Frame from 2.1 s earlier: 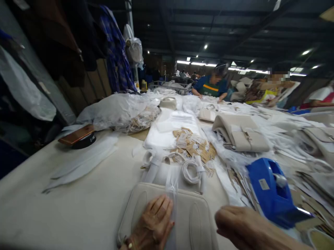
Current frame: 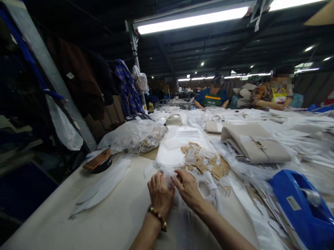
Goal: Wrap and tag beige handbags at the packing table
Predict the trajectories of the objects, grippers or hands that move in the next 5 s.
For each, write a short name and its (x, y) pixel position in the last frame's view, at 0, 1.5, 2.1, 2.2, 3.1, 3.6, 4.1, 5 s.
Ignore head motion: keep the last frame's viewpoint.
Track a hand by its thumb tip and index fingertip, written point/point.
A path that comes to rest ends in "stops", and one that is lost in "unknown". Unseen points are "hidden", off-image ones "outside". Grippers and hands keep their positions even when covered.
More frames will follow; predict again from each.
beige handbag with coiled straps: (180, 219) (183, 234) (183, 234) (182, 235) (182, 243) (182, 248) (182, 243) outside
left hand: (169, 180)/(166, 178) (176, 197)/(177, 190) (180, 209)/(185, 198) (182, 207)/(184, 196) (180, 198)/(180, 198) (176, 200)/(174, 195) (176, 203)/(172, 199) (174, 202)/(169, 201)
right hand: (174, 177)/(173, 174) (190, 200)/(179, 186) (192, 198)/(187, 197) (191, 191)/(185, 187) (177, 182)/(178, 188) (173, 181)/(175, 191) (174, 182)/(177, 191) (172, 185)/(175, 191)

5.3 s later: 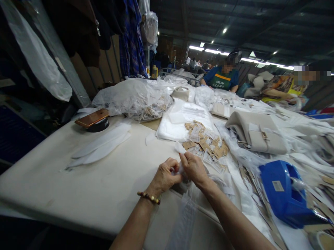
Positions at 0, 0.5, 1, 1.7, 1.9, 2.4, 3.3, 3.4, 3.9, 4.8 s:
beige handbag with coiled straps: (187, 210) (187, 211) (186, 210) (191, 218) (193, 219) (195, 224) (194, 226) (193, 225) (186, 224) (182, 221)
left hand: (181, 175)/(176, 173) (180, 175)/(174, 175) (179, 179)/(173, 175) (176, 177)/(172, 170) (196, 191)/(200, 182) (240, 197)/(220, 193) (227, 194)/(228, 191) (226, 196)/(229, 192) (224, 205)/(227, 202) (222, 209)/(234, 195)
right hand: (181, 154)/(181, 162) (176, 157)/(180, 162) (179, 156)/(180, 162) (205, 153)/(201, 156) (235, 165)/(234, 176) (223, 177)/(231, 184) (221, 173)/(226, 180) (221, 173)/(225, 179) (222, 172)/(226, 180) (216, 171)/(221, 179)

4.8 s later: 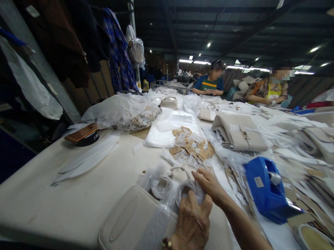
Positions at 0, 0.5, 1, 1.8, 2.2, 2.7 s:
beige handbag with coiled straps: (157, 224) (170, 196) (160, 210) (165, 228) (171, 223) (172, 226)
right hand: (192, 172)/(199, 181) (195, 173)/(200, 179) (196, 170)/(199, 178) (203, 230)/(205, 214) (199, 236)/(205, 215) (205, 244)/(215, 222)

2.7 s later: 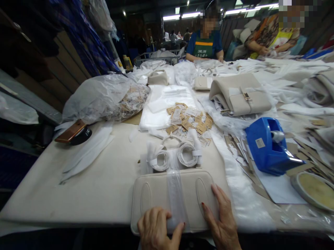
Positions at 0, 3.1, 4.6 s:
beige handbag with coiled straps: (175, 196) hidden (167, 165)
brown paper hang tag with string: hidden (205, 125) (238, 132)
right hand: (206, 204)/(214, 187) (206, 117)/(206, 119) (232, 115)/(232, 119)

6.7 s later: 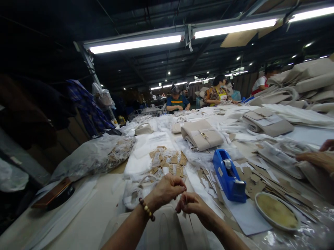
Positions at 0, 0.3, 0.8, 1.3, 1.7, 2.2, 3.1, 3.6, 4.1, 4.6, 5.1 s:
beige handbag with coiled straps: (146, 229) (146, 229) (149, 220) (152, 206) (151, 206) (147, 197) (135, 208) stops
brown paper hang tag with string: (185, 210) (183, 196) (180, 179) (166, 169) (163, 171) (163, 169) (157, 179) (155, 179) (149, 181) (145, 180) (145, 180)
left hand: (184, 191)/(187, 196) (182, 204)/(188, 208) (151, 181)/(157, 183) (150, 181)/(157, 180) (151, 181)/(156, 182) (152, 179)/(152, 179) (152, 181)/(151, 184) (149, 178)/(149, 183) (146, 184)/(146, 188) (144, 186)/(151, 183) (145, 188)/(152, 181)
right hand: (186, 210)/(184, 210) (182, 214)/(177, 204) (164, 163)/(168, 170) (156, 177)/(156, 177) (156, 176)/(155, 178) (156, 177)/(155, 175) (157, 179)/(156, 173) (155, 181)/(155, 178) (151, 183)/(150, 181) (145, 178)/(147, 180) (144, 175)/(148, 178)

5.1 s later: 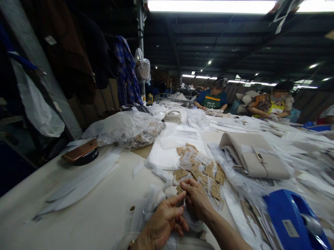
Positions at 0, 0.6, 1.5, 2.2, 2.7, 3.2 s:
brown paper hang tag with string: (181, 190) (182, 188) (183, 193) (186, 212) (190, 174) hidden
left hand: (187, 209)/(187, 193) (183, 202)/(187, 192) (180, 196)/(176, 193) (181, 218)/(180, 211) (164, 186)/(159, 176) (150, 216)/(146, 184)
right hand: (182, 182)/(184, 188) (181, 183)/(183, 187) (185, 184)/(189, 190) (186, 191)/(184, 189) (190, 178)/(189, 185) (200, 207)/(203, 195)

